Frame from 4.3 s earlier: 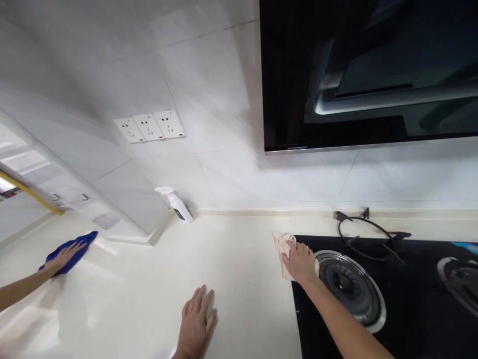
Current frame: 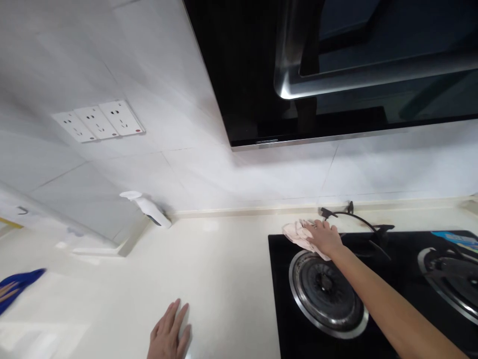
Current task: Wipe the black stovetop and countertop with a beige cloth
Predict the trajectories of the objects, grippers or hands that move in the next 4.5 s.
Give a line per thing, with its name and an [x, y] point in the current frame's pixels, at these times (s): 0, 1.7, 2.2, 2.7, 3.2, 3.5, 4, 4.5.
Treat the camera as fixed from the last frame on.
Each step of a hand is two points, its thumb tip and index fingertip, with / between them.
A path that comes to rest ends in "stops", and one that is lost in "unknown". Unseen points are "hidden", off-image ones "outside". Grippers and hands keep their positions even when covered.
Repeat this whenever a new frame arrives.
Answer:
beige cloth: [305, 236] [367, 334] [367, 311] [366, 284] [365, 321] [365, 284] [372, 323] [271, 322]
right hand: [310, 234]/[305, 225] [379, 348]/[374, 325] [364, 302]/[368, 290] [362, 273]/[367, 266] [370, 333]/[369, 309] [362, 279]/[361, 266] [365, 338]/[369, 310] [260, 342]/[256, 316]

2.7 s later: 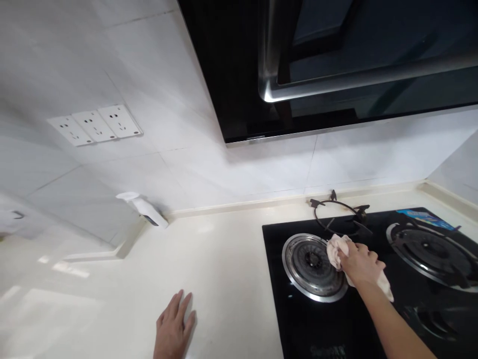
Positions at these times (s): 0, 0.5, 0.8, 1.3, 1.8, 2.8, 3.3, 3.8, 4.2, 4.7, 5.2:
beige cloth: [347, 259] [347, 289] [347, 260] [353, 290] [269, 300] [254, 270] [257, 277] [254, 284] [251, 290] [249, 265] [246, 280]
left hand: [189, 313]/[190, 296] [189, 315]/[190, 297] [189, 315]/[190, 297] [189, 315]/[191, 297] [190, 314]/[190, 298] [260, 290]/[256, 270] [269, 289]/[262, 268] unknown
right hand: [343, 250]/[348, 245] [351, 297]/[350, 278] [344, 256]/[343, 245] [348, 303]/[350, 279] [260, 318]/[255, 297] [273, 278]/[270, 265] [276, 276]/[272, 277] [273, 279]/[270, 277] [272, 281]/[269, 277] [273, 280]/[270, 271] [273, 281]/[271, 276]

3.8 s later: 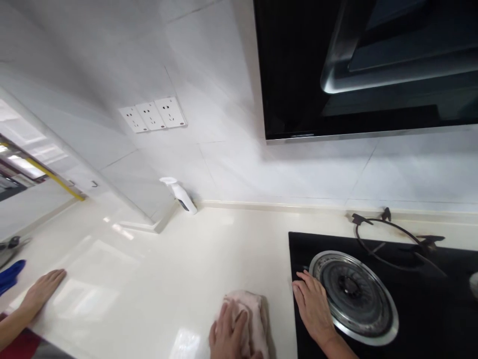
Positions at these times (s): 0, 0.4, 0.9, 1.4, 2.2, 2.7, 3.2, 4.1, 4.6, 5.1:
beige cloth: [273, 288] [269, 293] [270, 268] [265, 282] [257, 308] [218, 288] [222, 284] [260, 239] [269, 254] [270, 282]
right hand: [295, 289]/[292, 287] [294, 291]/[290, 285] [295, 290]/[292, 280] [294, 291]/[292, 285] [295, 292]/[293, 283] [296, 293]/[295, 284] [298, 295]/[296, 285] [290, 287]/[292, 271] [293, 288]/[294, 274] [295, 292]/[295, 277]

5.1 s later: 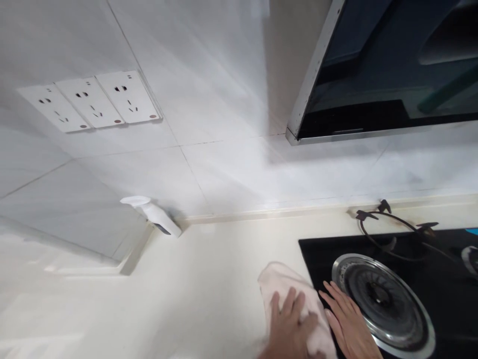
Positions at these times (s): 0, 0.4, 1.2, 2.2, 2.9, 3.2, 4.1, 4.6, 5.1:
beige cloth: [293, 307] [270, 243] [208, 314] [284, 271] [256, 323] [228, 300] [273, 339] [225, 358] [197, 290]
left hand: [319, 339]/[315, 307] [288, 254]/[282, 238] [227, 329]/[222, 304] [298, 293]/[290, 277] [280, 352]/[272, 319] [247, 317]/[239, 292] outside outside/[242, 356] [225, 300]/[215, 289]

